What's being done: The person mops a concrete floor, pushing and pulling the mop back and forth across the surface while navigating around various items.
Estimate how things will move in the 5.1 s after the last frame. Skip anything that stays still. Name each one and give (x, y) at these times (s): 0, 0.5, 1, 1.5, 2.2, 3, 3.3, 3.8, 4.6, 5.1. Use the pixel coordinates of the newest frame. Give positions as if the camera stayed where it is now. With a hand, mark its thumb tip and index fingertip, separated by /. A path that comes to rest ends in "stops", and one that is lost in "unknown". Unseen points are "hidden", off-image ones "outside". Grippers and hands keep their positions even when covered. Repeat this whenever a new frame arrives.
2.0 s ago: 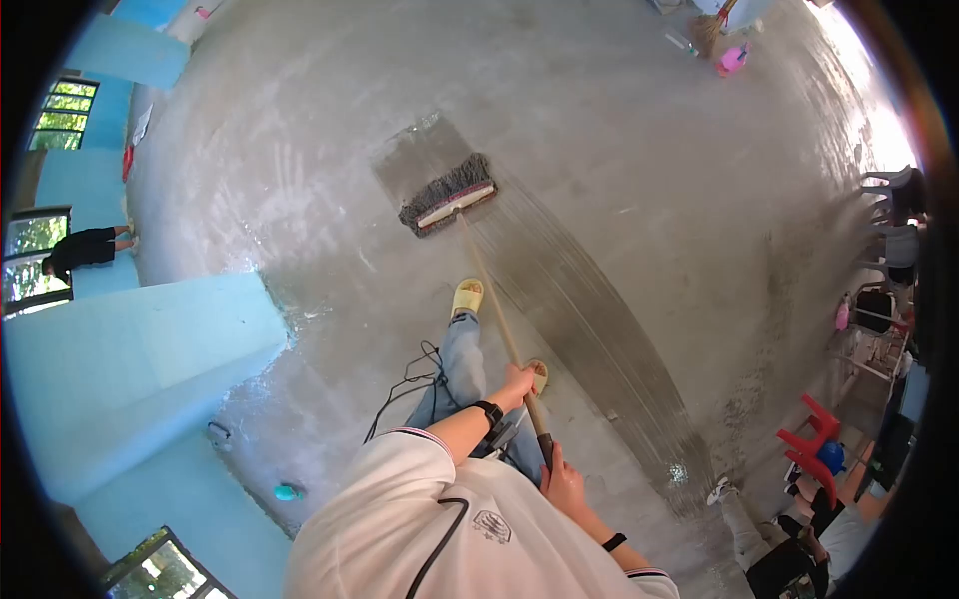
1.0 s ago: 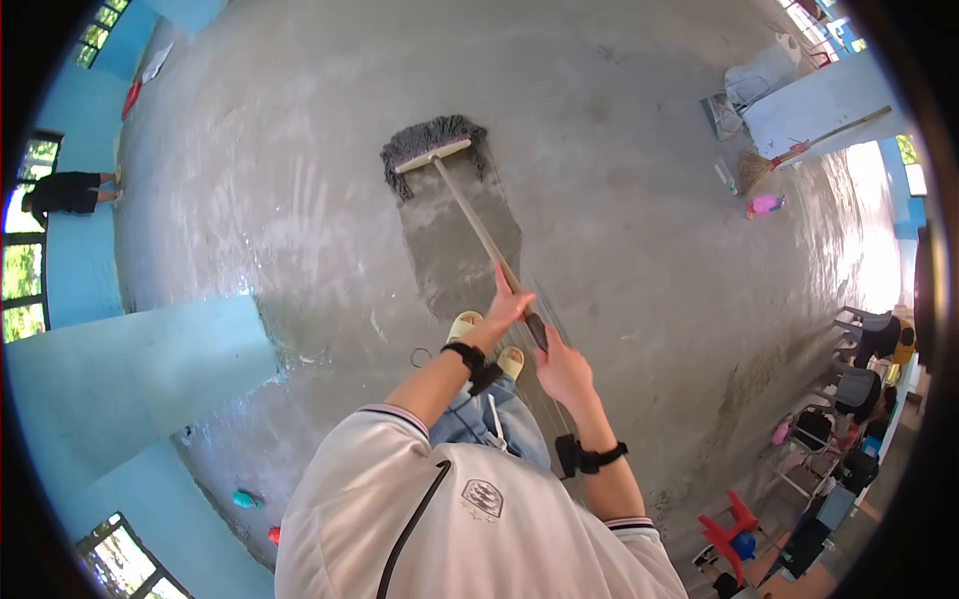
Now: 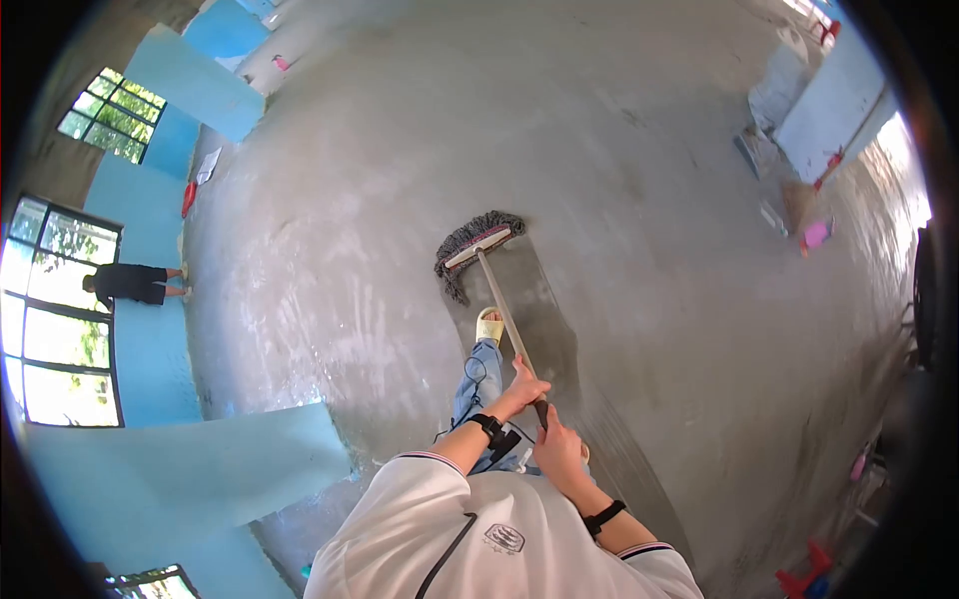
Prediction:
string mop with wooden handle: (478, 249) (393, 133) (415, 143) (590, 240) (591, 185) (514, 97) (587, 149) (715, 243) (656, 119) (637, 64)
left hand: (546, 384)/(514, 356) (437, 216)/(429, 215) (535, 234)/(522, 241) (713, 393)/(692, 398) (673, 345)/(662, 351) (605, 194)/(583, 195) (684, 261)/(661, 261) (779, 386)/(753, 378) (710, 229)/(683, 226) (682, 149)/(668, 148)
right hand: (541, 432)/(554, 406) (416, 229)/(423, 218) (527, 251)/(532, 248) (729, 439)/(733, 412) (696, 368)/(700, 342) (625, 200)/(622, 193) (722, 278)/(715, 259) (806, 424)/(802, 406) (732, 243)/(727, 232) (710, 148)/(698, 143)

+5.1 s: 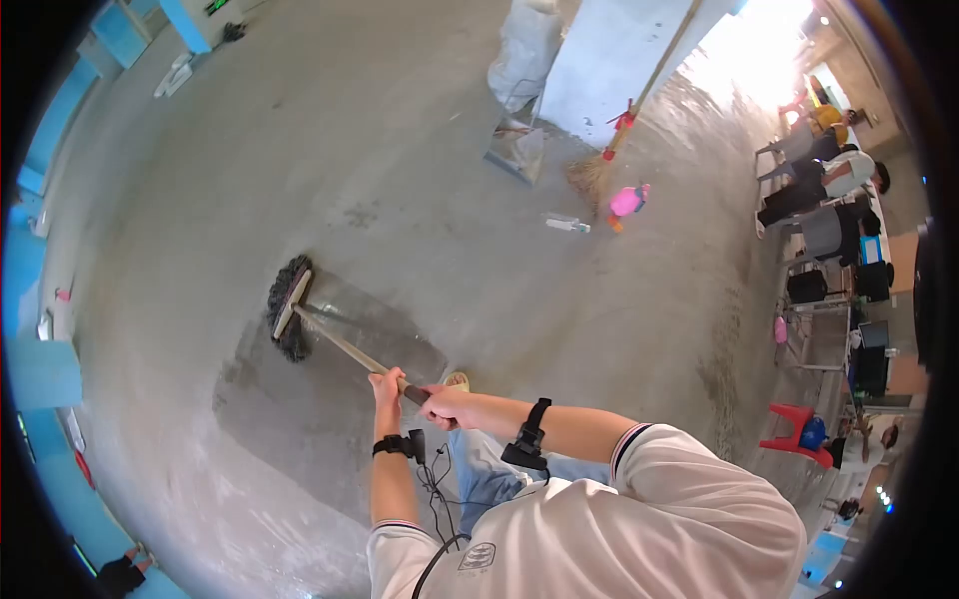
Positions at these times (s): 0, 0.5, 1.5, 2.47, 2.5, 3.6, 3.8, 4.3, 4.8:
string mop with wooden handle: (294, 305) (487, 350) (485, 270) (533, 246) (546, 246) (444, 160) (410, 146) (491, 182) (658, 262)
left hand: (402, 373)/(388, 371) (588, 389)/(581, 401) (589, 351)/(582, 361) (655, 288)/(633, 299) (667, 290)/(644, 301) (555, 234)/(534, 243) (511, 208)/(488, 218) (619, 222)/(597, 229) (712, 297)/(711, 297)
right hand: (424, 415)/(411, 394) (638, 429)/(622, 419) (635, 378)/(623, 364) (699, 300)/(694, 302) (709, 304)/(704, 305) (605, 242)/(590, 226) (557, 216)/(541, 207) (682, 229)/(663, 221) (793, 305)/(784, 293)

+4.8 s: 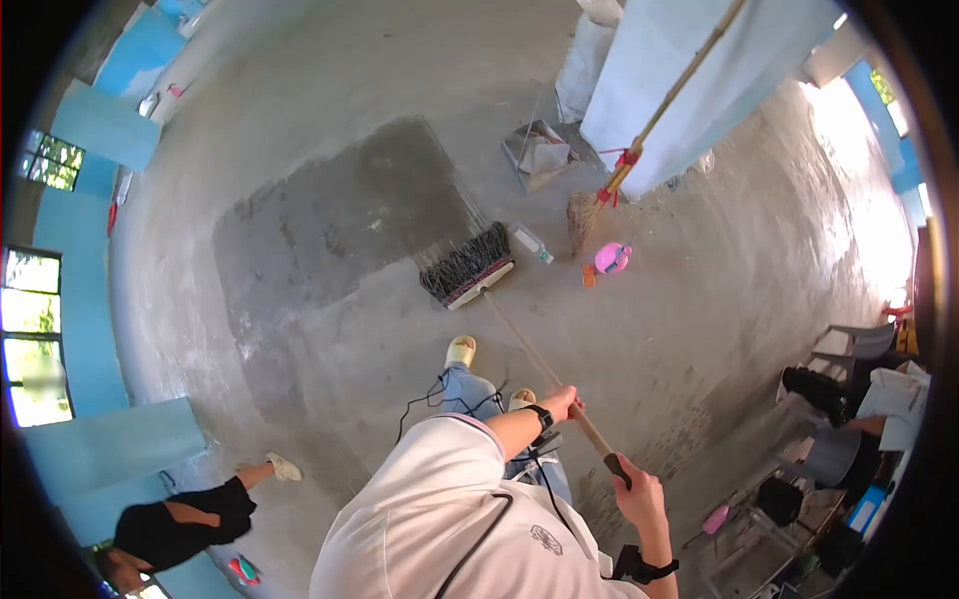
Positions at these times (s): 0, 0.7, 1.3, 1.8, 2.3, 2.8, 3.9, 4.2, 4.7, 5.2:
string mop with wooden handle: (481, 285) (440, 218) (389, 251) (431, 422) (389, 351) (311, 263) (387, 460) (351, 409) (247, 316) (257, 389)
left hand: (572, 392)/(572, 391) (512, 340)/(509, 341) (472, 345)/(474, 345) (510, 498)/(512, 492) (468, 437)/(469, 440) (354, 339)/(354, 342) (452, 539)/(449, 543) (442, 504)/(441, 510) (312, 378)/(316, 386) (335, 453)/(337, 458)
right hand: (620, 481)/(624, 455) (541, 410)/(543, 385) (479, 444)/(486, 417) (519, 593)/(530, 579) (485, 530)/(494, 517) (343, 420)/(351, 402) outside (447, 584)/(461, 587) (302, 456)/(310, 457) (324, 536)/(336, 539)

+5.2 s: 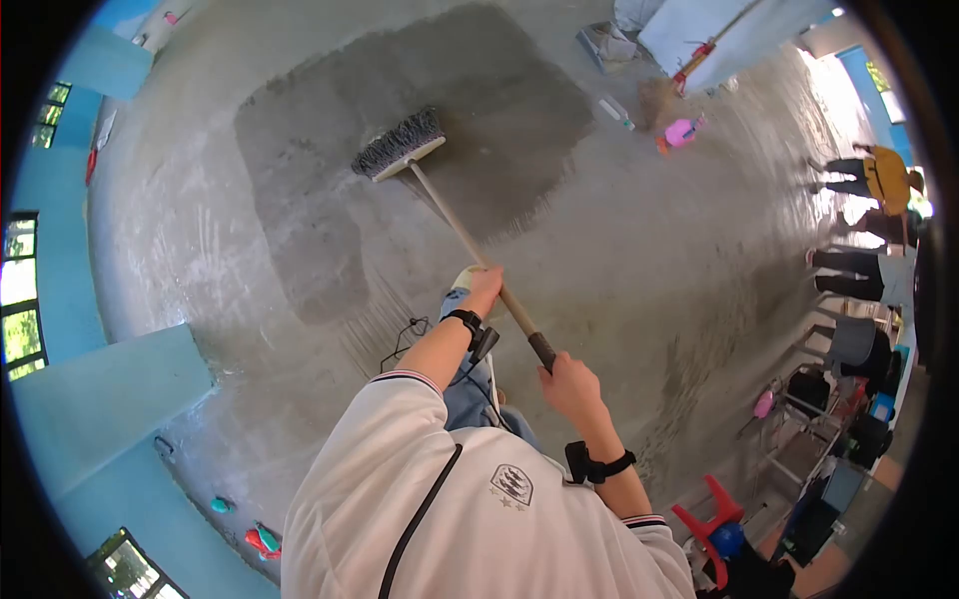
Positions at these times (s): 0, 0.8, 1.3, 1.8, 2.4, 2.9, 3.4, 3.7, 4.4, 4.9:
string mop with wooden handle: (409, 160) (469, 264) (328, 129) (318, 158) (415, 347) (406, 287) (379, 223) (411, 285) (554, 459) (514, 371)
left hand: (500, 267)/(499, 279) (560, 381)/(563, 390) (402, 227)/(406, 235) (405, 265)/(398, 276) (486, 455)/(471, 444) (471, 415)/(457, 407) (446, 331)/(429, 314) (480, 393)/(473, 383) (558, 521)/(546, 498) (523, 446)/(501, 429)
right hand: (543, 372)/(561, 371) (600, 471)/(615, 474) (417, 293)/(438, 301) (422, 354)/(442, 356) (495, 551)/(510, 554) (487, 504)/(503, 509) (465, 425)/(485, 430) (505, 487)/(521, 489) (579, 590)/(588, 588) (556, 534)/(567, 531)

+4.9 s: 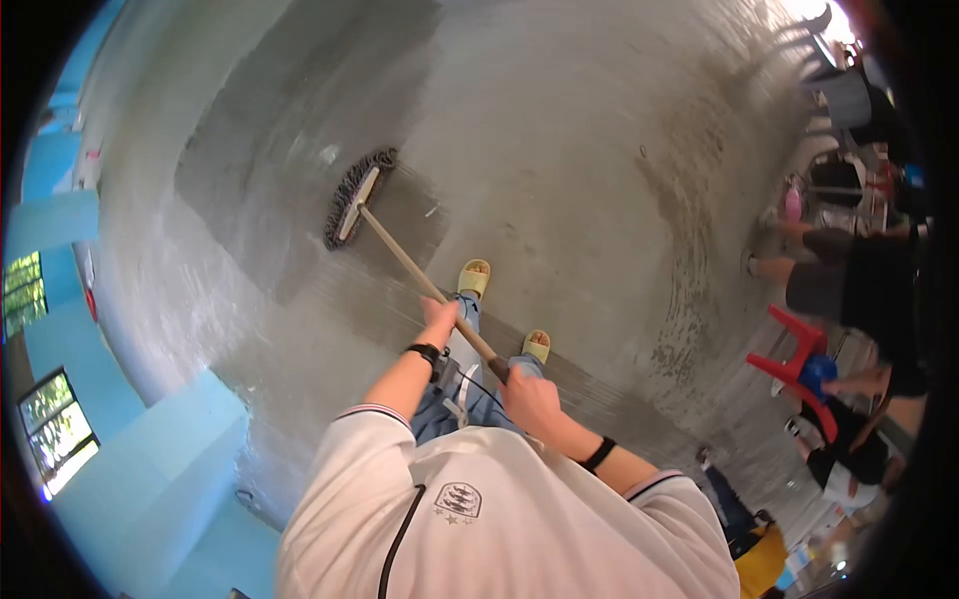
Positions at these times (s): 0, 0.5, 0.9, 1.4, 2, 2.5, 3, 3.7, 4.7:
string mop with wooden handle: (360, 205) (321, 190) (492, 227) (568, 215) (429, 102) (415, 73) (624, 108) (557, 40) (548, 1)
left hand: (454, 302)/(427, 295) (455, 251)/(423, 254) (612, 314)/(582, 304) (646, 337)/(615, 321) (557, 185)/(532, 181) (559, 132)/(518, 143) (725, 212)/(690, 203) (664, 163)/(625, 158) (683, 78)/(657, 83)
right hand: (499, 387)/(517, 381) (497, 307)/(516, 309) (684, 383)/(689, 382) (695, 395)/(697, 392) (625, 206)/(640, 210) (646, 128)/(656, 138) (813, 243)/(810, 242) (733, 193)/(732, 187) (760, 79)/(760, 84)

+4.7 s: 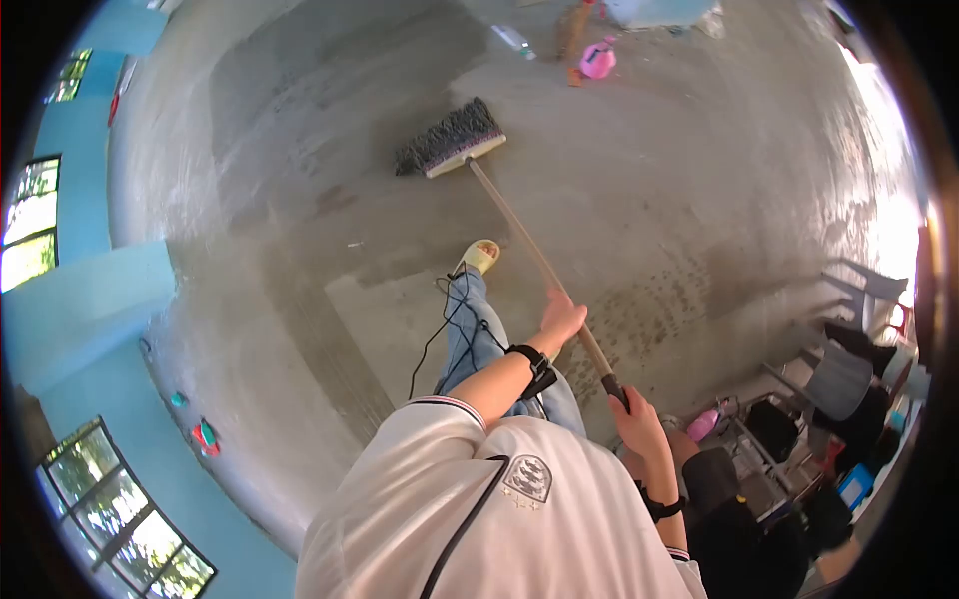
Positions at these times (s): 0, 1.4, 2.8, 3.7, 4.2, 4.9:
string mop with wooden handle: (468, 157) (447, 4) outside outside outside outside
left hand: (578, 309)/(550, 293) (517, 125)/(498, 129) outside outside outside outside
right hand: (614, 400)/(622, 397) (534, 158)/(549, 150) outside outside outside outside

